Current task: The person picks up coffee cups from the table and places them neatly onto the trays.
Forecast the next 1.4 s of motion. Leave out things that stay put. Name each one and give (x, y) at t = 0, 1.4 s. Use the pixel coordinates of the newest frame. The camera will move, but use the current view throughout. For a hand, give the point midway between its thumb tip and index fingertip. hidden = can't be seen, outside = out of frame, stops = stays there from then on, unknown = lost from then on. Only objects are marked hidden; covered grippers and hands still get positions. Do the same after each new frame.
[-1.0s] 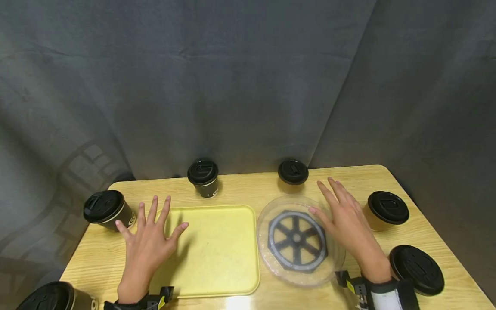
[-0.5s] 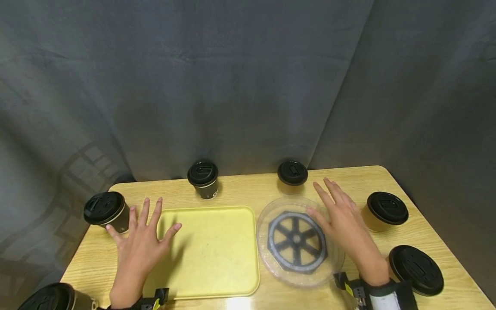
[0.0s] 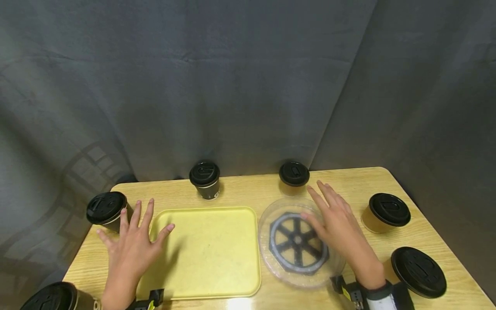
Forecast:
left hand: (162, 213) (113, 223)

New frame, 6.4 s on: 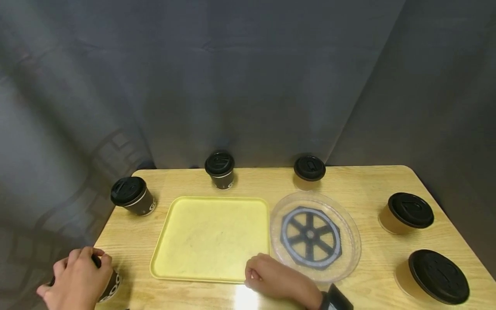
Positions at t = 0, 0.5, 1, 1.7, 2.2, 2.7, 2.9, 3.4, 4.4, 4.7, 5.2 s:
black coffee cup with black lid: (93, 280) (98, 270) (114, 247) (138, 226) (158, 215) (181, 210) (184, 206) stops
left hand: (102, 260) (109, 251) (123, 232) (150, 214) (168, 205) (192, 202) (198, 198) (203, 199) (209, 188) (202, 182) (170, 174)

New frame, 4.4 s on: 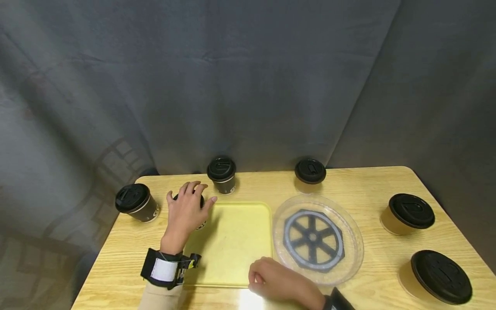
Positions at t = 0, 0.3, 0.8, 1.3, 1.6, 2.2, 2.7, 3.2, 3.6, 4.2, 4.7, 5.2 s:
black coffee cup with black lid: (137, 202) (137, 202) (137, 202) (137, 202) (137, 202) (138, 204) (138, 204) (138, 202) (138, 202) (138, 203) (136, 210) (140, 221)
left hand: (212, 193) (204, 187) (173, 180) (158, 179) (155, 185) (150, 190) (150, 190) (147, 190) (147, 189) (147, 191) (146, 198) (152, 210)

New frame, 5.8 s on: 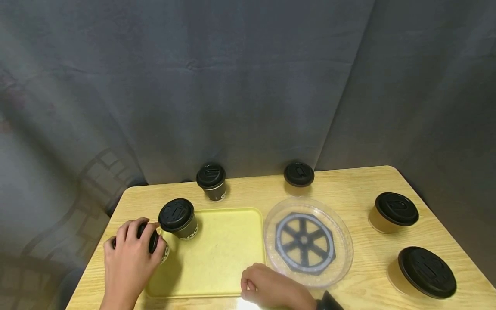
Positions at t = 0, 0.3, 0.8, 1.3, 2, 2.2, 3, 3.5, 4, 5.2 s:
black coffee cup with black lid: (143, 244) (155, 251) (184, 252) (203, 250) (213, 250) stops
left hand: (158, 235) (173, 243) (203, 247) (223, 246) (233, 246) (233, 246) (239, 245) (233, 247) (212, 260) (192, 273)

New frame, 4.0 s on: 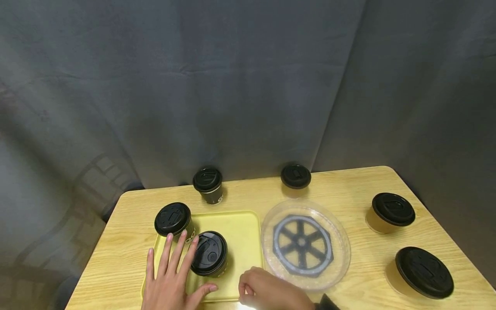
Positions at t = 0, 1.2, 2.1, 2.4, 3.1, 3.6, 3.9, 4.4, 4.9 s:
left hand: (208, 264) (189, 278) (190, 284) stops
right hand: (245, 303) (245, 303) (245, 303) (245, 303) (245, 304) (245, 302) (245, 281) (238, 240) (228, 211)

